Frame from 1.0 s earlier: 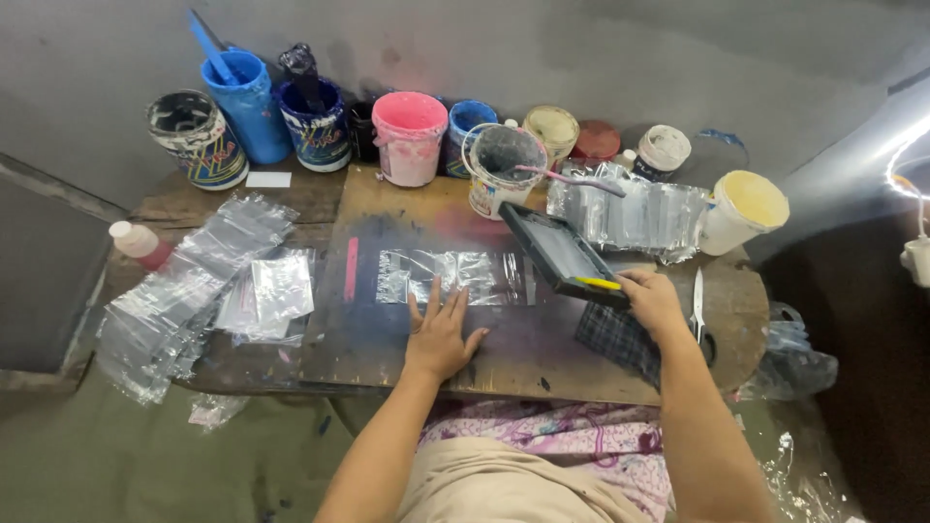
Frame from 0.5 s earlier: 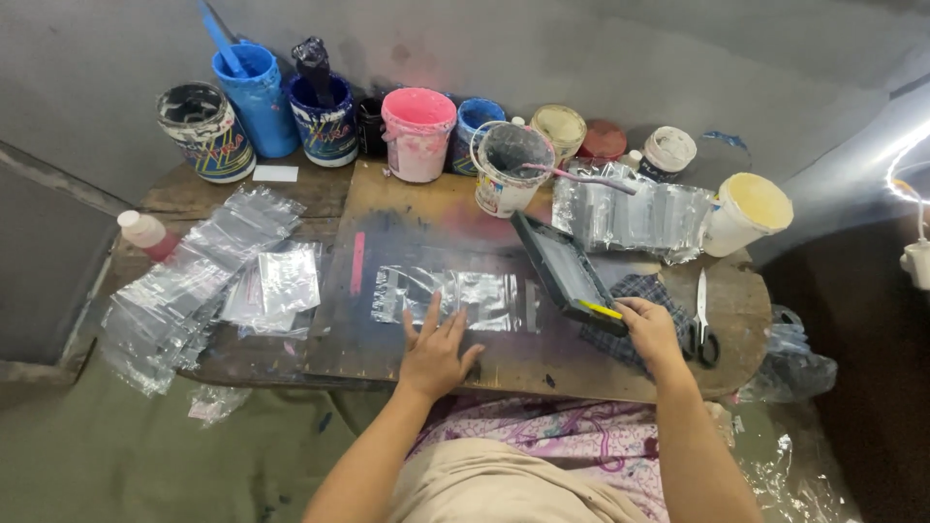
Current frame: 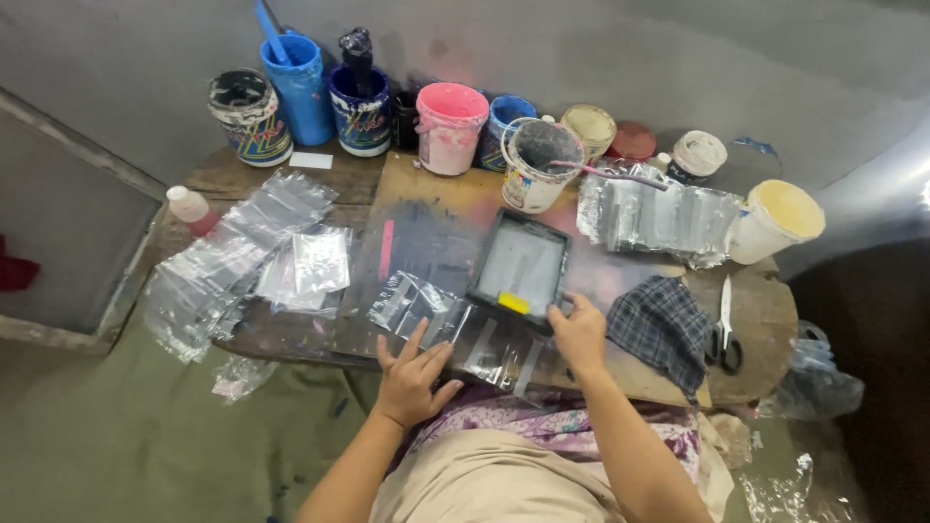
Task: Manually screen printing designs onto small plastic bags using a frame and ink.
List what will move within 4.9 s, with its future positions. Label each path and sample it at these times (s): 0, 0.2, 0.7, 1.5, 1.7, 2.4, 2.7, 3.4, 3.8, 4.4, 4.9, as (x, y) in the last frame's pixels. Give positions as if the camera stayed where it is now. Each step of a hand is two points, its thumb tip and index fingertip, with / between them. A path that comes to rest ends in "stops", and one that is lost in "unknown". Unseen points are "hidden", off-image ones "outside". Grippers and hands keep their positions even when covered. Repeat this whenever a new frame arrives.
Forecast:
small black screen printing frame: (519, 269) (527, 265) (558, 265) stops
yellow squeegee: (513, 302) (533, 308) (589, 303) stops
clear plastic bag strip with grey printed stripes: (456, 331) (454, 335) (457, 337) (461, 333) (461, 332) (454, 332) (451, 339) (254, 245) (231, 244) (245, 243) (245, 243)
left hand: (463, 384)/(452, 349) (460, 382)/(450, 352) (370, 303)/(364, 292) (372, 305)/(367, 305) (368, 300)/(364, 299) (364, 303)/(361, 305) (352, 308)/(347, 298) (144, 316)/(126, 309) (139, 318)/(124, 317) (235, 313)/(210, 312) (338, 304)/(322, 269)
right hand: (549, 310)/(558, 298) (569, 299)/(577, 290) (579, 334)/(581, 327) (557, 351)/(558, 353) (553, 341)/(554, 340) (544, 345)/(551, 331) (525, 370)/(538, 329) (351, 204)/(340, 170) (301, 177)/(294, 147) (335, 205)/(340, 181) (339, 272)/(341, 271)

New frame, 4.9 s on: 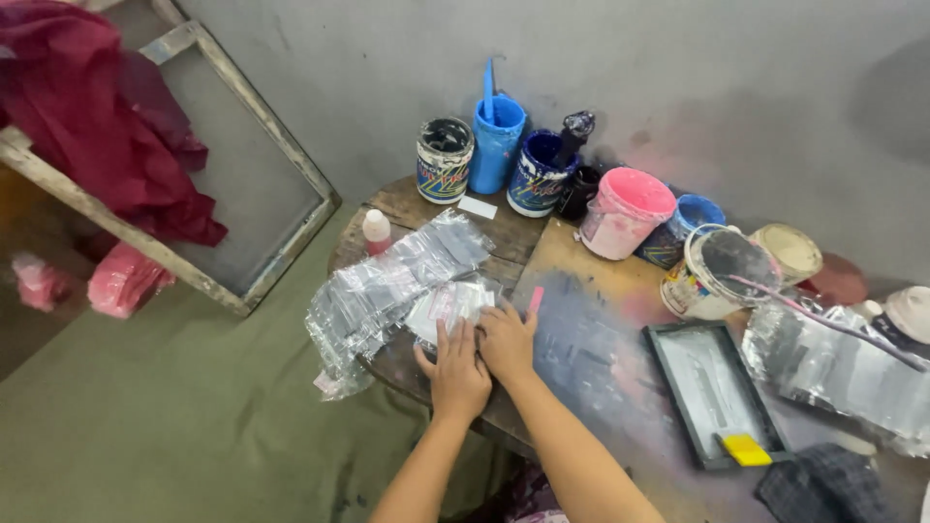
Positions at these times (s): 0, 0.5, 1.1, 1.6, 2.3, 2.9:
small black screen printing frame: (712, 394) (712, 394) (712, 394) (712, 394) (712, 392) (652, 393)
yellow squeegee: (745, 450) (745, 450) (745, 450) (745, 450) (741, 449) (698, 444)
plain clear plastic bag strip: (465, 307) (491, 326) (575, 380) (587, 377) (595, 383) (574, 405)
left hand: (476, 361)/(471, 323) (482, 358)/(482, 336) (471, 354)/(459, 324) (556, 382)/(534, 339) (550, 385)/(535, 338) (546, 378)/(530, 348)
right hand: (477, 326)/(478, 324) (507, 355)/(509, 360) (640, 424)/(641, 413) (618, 431)/(626, 419) (730, 457)/(766, 441) (692, 461)/(714, 439)

